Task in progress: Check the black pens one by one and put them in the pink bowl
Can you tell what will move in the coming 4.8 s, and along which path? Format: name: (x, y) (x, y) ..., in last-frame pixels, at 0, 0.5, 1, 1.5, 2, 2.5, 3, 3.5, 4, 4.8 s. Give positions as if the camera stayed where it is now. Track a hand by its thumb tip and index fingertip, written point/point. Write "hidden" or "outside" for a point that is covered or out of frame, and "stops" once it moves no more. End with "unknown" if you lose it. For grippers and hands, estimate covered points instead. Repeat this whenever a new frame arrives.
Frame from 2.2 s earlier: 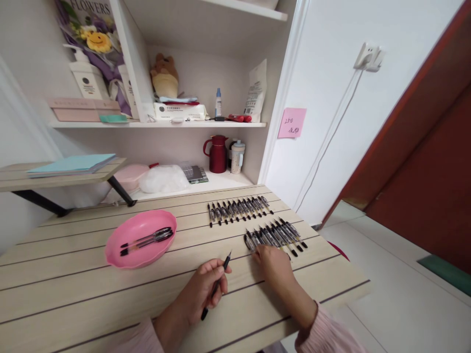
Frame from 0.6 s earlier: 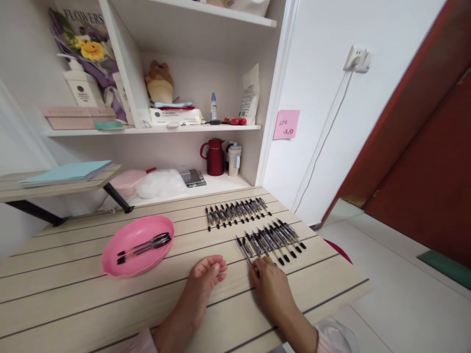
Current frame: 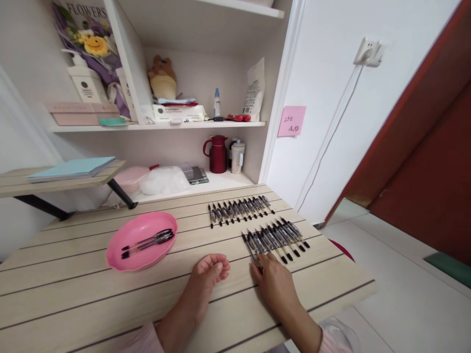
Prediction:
black gel pen: (148, 246) (148, 246) (148, 246) (148, 246) (148, 246) (148, 246) (154, 240) (225, 266) (219, 291) (216, 290)
left hand: (224, 264)/(225, 260) (224, 265)/(225, 260) (223, 265)/(225, 260) (224, 265)/(224, 260) (223, 265)/(224, 260) (206, 250)/(207, 246) (152, 240)/(151, 244) (231, 276)/(224, 282) (230, 276)/(227, 285) (226, 273)/(226, 287)
right hand: (257, 264)/(258, 267) (259, 265)/(259, 265) (257, 265)/(258, 265) (258, 263)/(260, 269) (258, 262)/(261, 268) (244, 281)/(247, 288) (235, 291)/(236, 298) (227, 252)/(231, 267) (226, 256)/(227, 262) (225, 259)/(226, 262)

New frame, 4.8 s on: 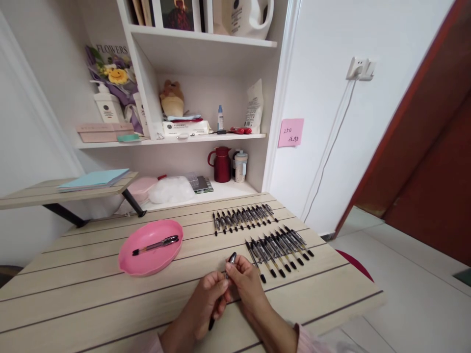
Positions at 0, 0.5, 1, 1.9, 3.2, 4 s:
clear and black pen cap: (232, 260) (228, 258) (232, 259) (244, 248) (244, 253) hidden
left hand: (229, 278)/(230, 291) (229, 275)/(228, 289) (227, 277)/(231, 285) (224, 276)/(229, 274) (225, 276)/(231, 275) (227, 278)/(232, 279)
right hand: (228, 263)/(229, 267) (228, 264)/(227, 268) (232, 261)/(228, 264) (247, 253)/(247, 253) (248, 258)/(251, 260) (234, 250)/(236, 263)

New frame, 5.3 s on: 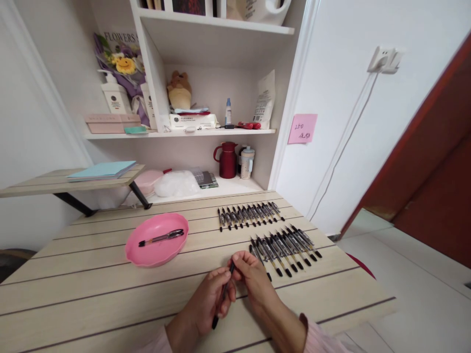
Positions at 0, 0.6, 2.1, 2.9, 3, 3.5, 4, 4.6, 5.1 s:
black gel pen: (224, 293) (224, 290) (227, 284) (254, 260) stops
left hand: (231, 270)/(238, 279) (231, 274)/(236, 281) (229, 269)/(230, 265) (226, 264)/(230, 261) (226, 265)/(230, 261) (227, 266)/(231, 262) stops
right hand: (235, 255)/(233, 264) (240, 248)/(236, 251) (248, 278)/(252, 290) (264, 276)/(260, 280) (264, 276)/(260, 279) (262, 275)/(260, 276) (262, 276)/(259, 275) (262, 274)/(262, 276) (274, 300)/(269, 306)

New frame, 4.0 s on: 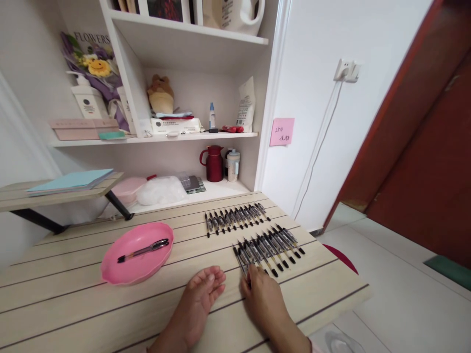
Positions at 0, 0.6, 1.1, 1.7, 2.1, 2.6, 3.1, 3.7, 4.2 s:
left hand: (214, 275)/(218, 271) (215, 277)/(219, 271) (216, 277)/(219, 272) (218, 278)/(221, 272) (233, 263)/(237, 257) (234, 258)/(237, 253) (232, 255)/(235, 250) (229, 252)/(234, 248) (230, 250)/(235, 246)
right hand: (250, 280)/(247, 280) (249, 278)/(249, 280) (261, 305)/(257, 312) (264, 298)/(260, 305) (268, 294)/(262, 301) (264, 297)/(258, 301) (268, 296)/(264, 304) (277, 289)/(270, 295) (258, 304)/(256, 310)

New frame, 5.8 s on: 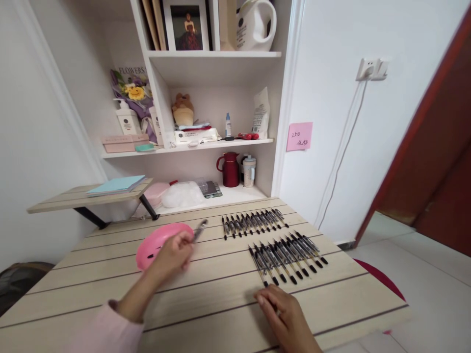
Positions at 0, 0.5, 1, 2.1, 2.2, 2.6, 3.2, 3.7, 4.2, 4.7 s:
black gel pen: (188, 245) (230, 312) (211, 298) (220, 281) (220, 281) (219, 279) (220, 280) (222, 282) (224, 286) (224, 287)
clear and black pen cap: (200, 228) (252, 297) (252, 282) (263, 243) (256, 247) (251, 252) (243, 259) (245, 259) hidden hidden
left hand: (192, 251)/(193, 252) (239, 315)/(244, 328) (221, 288)/(228, 292) (227, 272)/(230, 267) (227, 271)/(230, 266) (226, 269)/(229, 265) (227, 269)/(229, 265) (231, 273)/(231, 270) (235, 277)/(235, 280) (234, 274)/(237, 280)
right hand: (260, 299)/(257, 305) (248, 291)/(250, 302) (257, 285)/(257, 281) (270, 249)/(263, 245) (264, 251)/(257, 248) (245, 273)/(241, 272) (252, 271)/(249, 268) (251, 263)/(249, 269) (235, 256)/(237, 266) (236, 258)/(235, 262)

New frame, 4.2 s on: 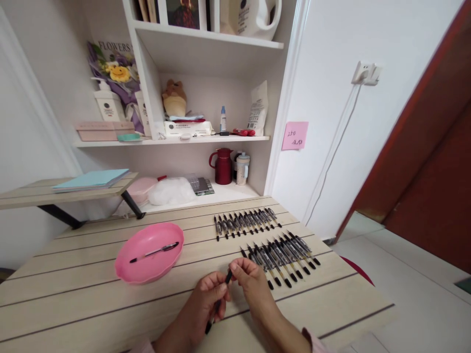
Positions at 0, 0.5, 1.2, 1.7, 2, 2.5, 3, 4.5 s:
black gel pen: (219, 299) (218, 301) (219, 302) (221, 305) (219, 304) (221, 301) (219, 292) (231, 276)
thin pen refill: hidden hidden hidden (242, 264) (231, 272) (248, 254) (252, 269) (250, 277)
left hand: (230, 285)/(229, 288) (228, 282)/(231, 288) (228, 282)/(232, 290) (230, 287)/(236, 292) (228, 287)/(233, 279) (228, 279)/(233, 265) (227, 266)/(231, 266) (238, 254)/(242, 256)
right hand: (231, 262)/(232, 273) (232, 265)/(230, 269) (233, 267)/(230, 270) (251, 250)/(249, 247) (232, 269)/(230, 266) (252, 251)/(248, 247) (256, 268)/(252, 272) (257, 282)/(254, 288)

